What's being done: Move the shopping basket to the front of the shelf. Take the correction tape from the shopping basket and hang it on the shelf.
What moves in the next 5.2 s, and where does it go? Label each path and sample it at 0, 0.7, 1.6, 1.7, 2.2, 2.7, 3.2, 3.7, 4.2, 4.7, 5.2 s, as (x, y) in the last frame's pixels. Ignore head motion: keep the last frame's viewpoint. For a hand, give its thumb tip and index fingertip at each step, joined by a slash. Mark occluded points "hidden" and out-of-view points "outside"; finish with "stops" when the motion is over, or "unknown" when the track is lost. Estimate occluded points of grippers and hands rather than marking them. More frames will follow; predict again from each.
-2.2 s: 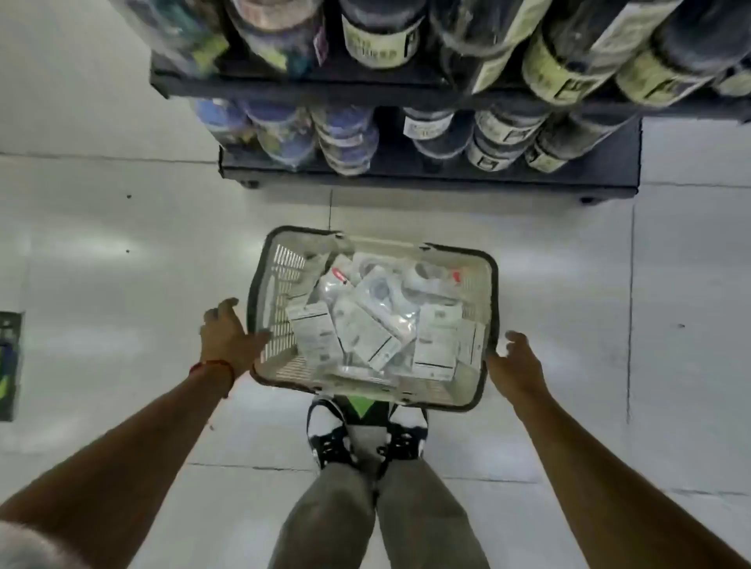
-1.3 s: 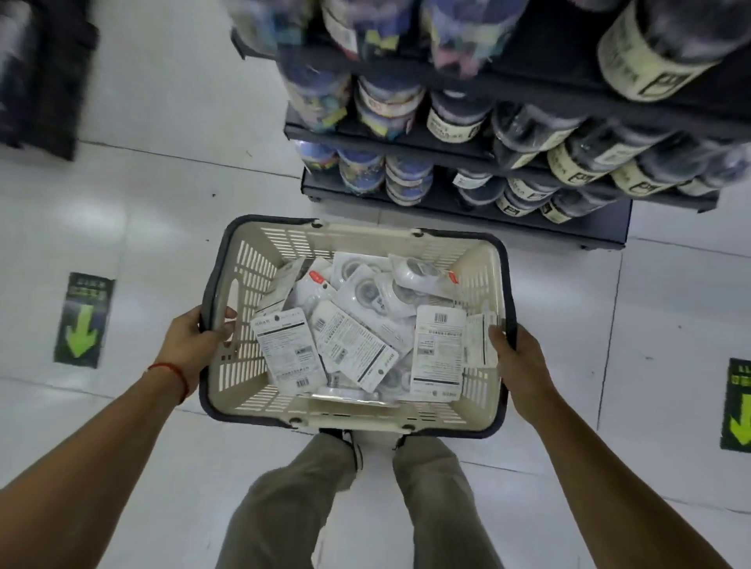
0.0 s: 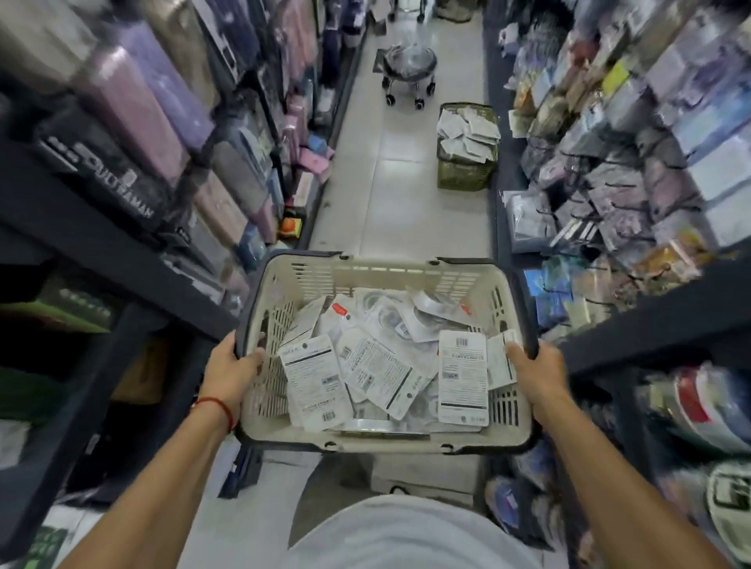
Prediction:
beige shopping basket: (387, 354) (389, 128) outside outside outside outside (472, 10) (470, 63) (467, 68) (464, 61) (463, 57)
left hand: (260, 352)/(263, 338) (305, 117)/(308, 109) outside outside outside outside outside (470, 42)/(468, 45) (471, 52)/(468, 50) (473, 47)/(472, 47) (470, 55)/(481, 50)
right hand: (508, 346)/(509, 355) (465, 135)/(473, 140) outside outside outside outside (468, 41)/(470, 47) (462, 85)/(463, 89) (467, 90)/(464, 93) (462, 89)/(470, 91) (468, 69)/(467, 69)

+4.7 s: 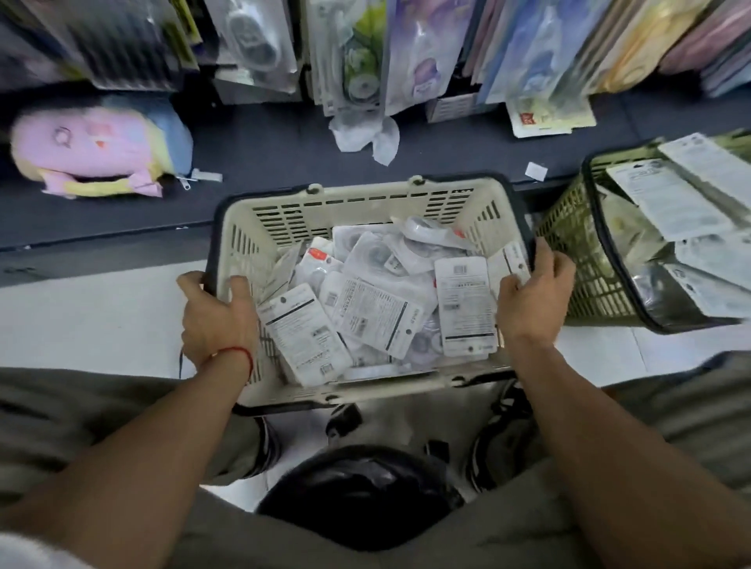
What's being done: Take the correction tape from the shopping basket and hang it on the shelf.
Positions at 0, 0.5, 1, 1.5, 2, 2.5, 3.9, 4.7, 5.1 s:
beige shopping basket: (373, 296) (377, 322) stops
white correction tape pack: hidden hidden hidden hidden hidden hidden (408, 281) (332, 134) outside
white correction tape pack: hidden hidden hidden hidden hidden hidden (324, 265) (249, 90) outside
white correction tape pack: hidden hidden hidden (443, 253) (337, 273) (291, 253) (288, 252) (187, 90) hidden
white correction tape pack: hidden hidden (360, 232) (341, 245) (308, 257) (255, 238) (266, 250) (137, 76) hidden
left hand: (231, 280)/(206, 286) (332, 277)/(304, 232) (351, 256)/(360, 240) (325, 245)/(333, 229) (350, 293)/(323, 252) (303, 267)/(277, 229) (340, 274)/(302, 249) (309, 136)/(224, 68) outside
right hand: (517, 277)/(543, 243) (527, 254)/(534, 255) (441, 290)/(467, 266) (483, 262)/(485, 250) (413, 270)/(421, 259) (383, 322)/(365, 307) (399, 274)/(414, 278) (351, 90)/(369, 52) outside

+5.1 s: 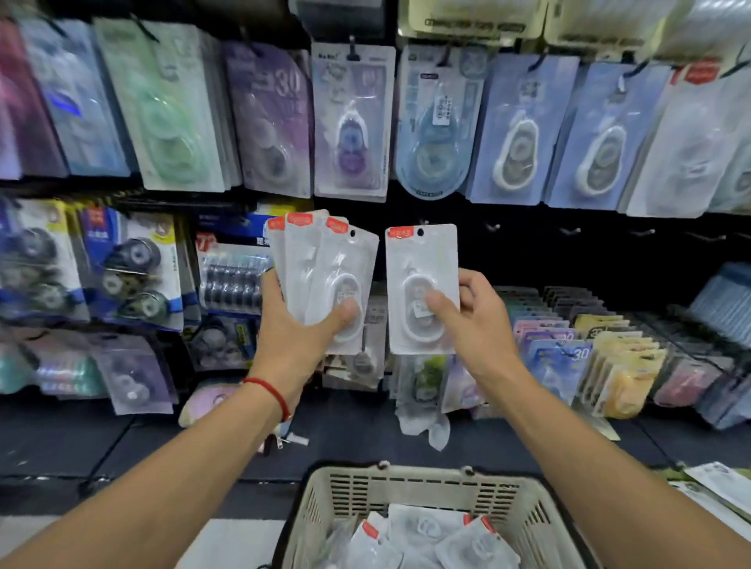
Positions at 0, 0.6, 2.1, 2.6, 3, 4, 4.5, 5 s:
white correction tape pack: (422, 290) (426, 271) (408, 231) hidden hidden hidden hidden hidden
white correction tape pack: (343, 285) (345, 286) (419, 216) (419, 216) (419, 216) hidden hidden hidden
white correction tape pack: (305, 265) (300, 265) (363, 295) (420, 281) (429, 276) (412, 218) (412, 218) hidden
white correction tape pack: (279, 252) (282, 251) (327, 272) (357, 288) (358, 287) (428, 272) (423, 273) (406, 250)
left hand: (357, 300)/(304, 257) (359, 298)/(306, 267) (374, 294)/(340, 277) (368, 308)/(353, 282) (362, 312)/(350, 283) (407, 338)/(396, 293) (392, 338)/(393, 290) (312, 340)/(314, 287)
right hand: (427, 292)/(438, 276) (438, 264)/(443, 256) (415, 297)/(432, 285) (427, 296)/(425, 287) (437, 279)/(443, 271) (430, 279)/(427, 276) (426, 282)/(435, 281) (401, 292)/(397, 254)

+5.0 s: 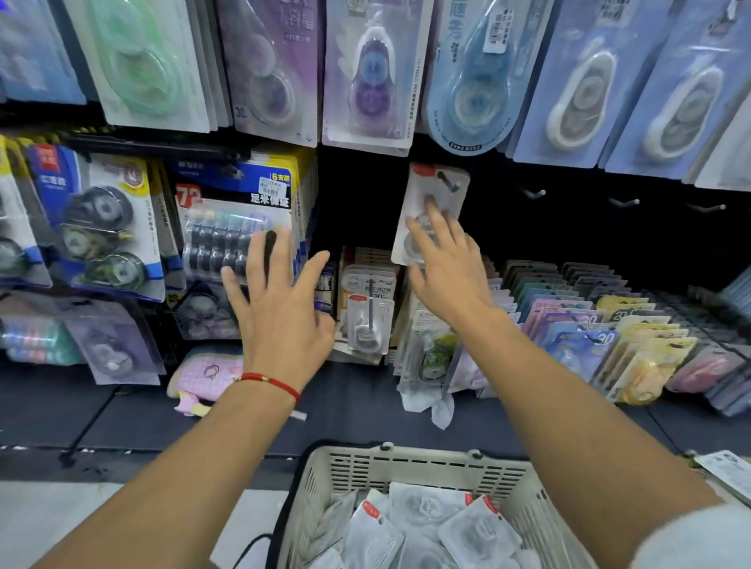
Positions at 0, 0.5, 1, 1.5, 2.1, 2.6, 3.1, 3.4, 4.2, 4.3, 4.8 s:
white correction tape pack: (429, 216) (435, 216) (434, 269) stops
white correction tape pack: hidden hidden hidden hidden hidden outside outside (487, 564) outside (386, 568) outside
white correction tape pack: hidden hidden outside outside outside outside (388, 540) (382, 525) (369, 524) (364, 515) (408, 534)
white correction tape pack: hidden hidden hidden hidden (386, 527) (434, 518) (359, 512) (356, 497) (349, 498) (344, 489) (394, 504)
left hand: (316, 317)/(320, 256) (326, 326)/(336, 277) (379, 528)/(388, 490) outside/(429, 540) (384, 555)/(380, 523) (419, 522)/(424, 525) (393, 549)/(364, 512) (392, 529)/(364, 492) (395, 563)/(364, 503) (388, 553)/(356, 492) outside/(399, 503)
right hand: (418, 265)/(415, 220) (441, 280)/(428, 245) (446, 476)/(434, 462) outside/(483, 546) outside (499, 529)/(496, 512) outside (511, 541)/(502, 530) outside outside (492, 531)/(496, 525)

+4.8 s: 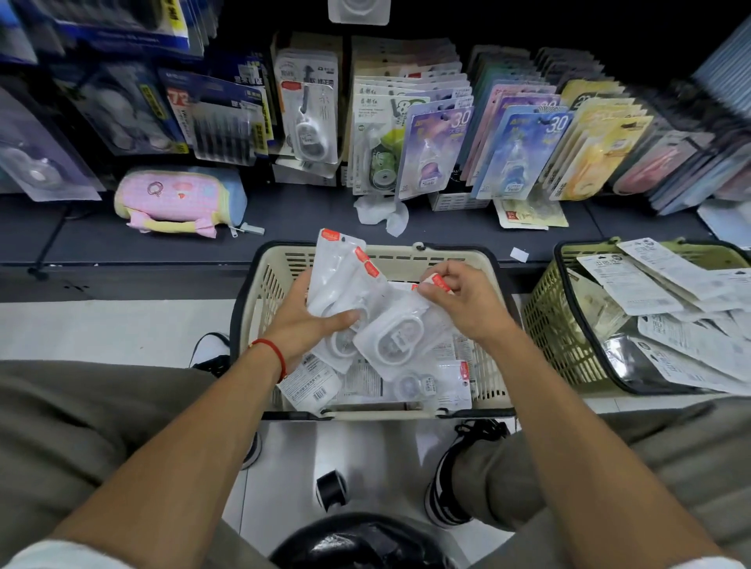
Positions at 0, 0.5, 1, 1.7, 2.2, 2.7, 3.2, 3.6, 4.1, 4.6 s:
white correction tape pack: (407, 326) (392, 240) outside outside outside outside hidden hidden hidden hidden
white correction tape pack: (352, 311) (362, 223) (323, 4) outside (308, 12) outside outside outside hidden hidden
white correction tape pack: (340, 284) (345, 205) outside outside outside outside outside outside outside outside
white correction tape pack: (331, 267) (323, 192) outside outside outside outside outside outside outside outside
left hand: (364, 317)/(339, 272) (367, 243)/(347, 207) outside outside outside outside outside outside (269, 7)/outside (333, 48)/outside
right hand: (418, 287)/(422, 283) (407, 166)/(417, 149) outside outside (325, 47)/(330, 45) outside (378, 17)/(400, 27) (361, 20)/(365, 10) outside outside

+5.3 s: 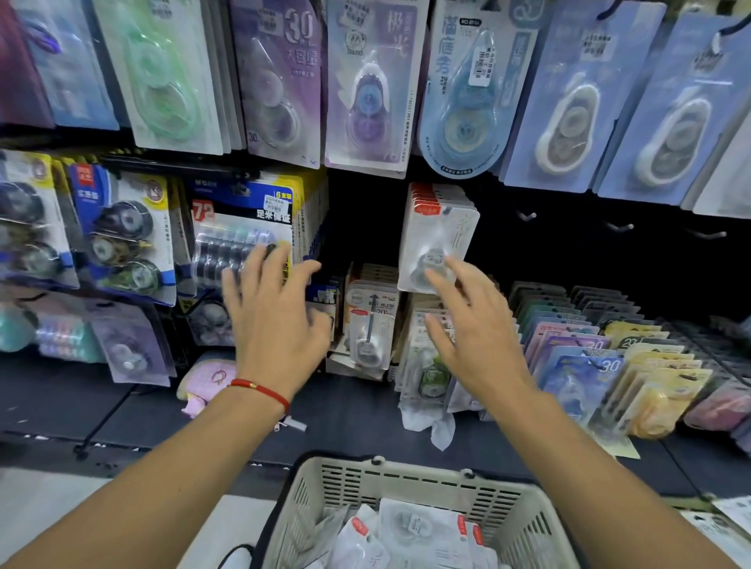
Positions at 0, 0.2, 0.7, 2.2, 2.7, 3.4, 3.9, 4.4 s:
white correction tape pack: (435, 248) (427, 241) (424, 222) (430, 266) stops
white correction tape pack: hidden hidden hidden outside outside (360, 567) outside (374, 559)
white correction tape pack: (422, 528) (422, 528) (422, 528) (422, 528) (420, 536) outside outside outside
left hand: (309, 316)/(313, 271) (301, 332)/(305, 277) (290, 345)/(300, 291) outside/(337, 540) outside/(340, 540) (378, 529)/(358, 504) outside/(374, 560) outside/(394, 544)
right hand: (431, 315)/(436, 271) (418, 300)/(417, 261) (422, 280)/(416, 244) (446, 545)/(475, 538) (433, 547)/(476, 547) (474, 545)/(464, 507) outside (469, 560)/(474, 550)

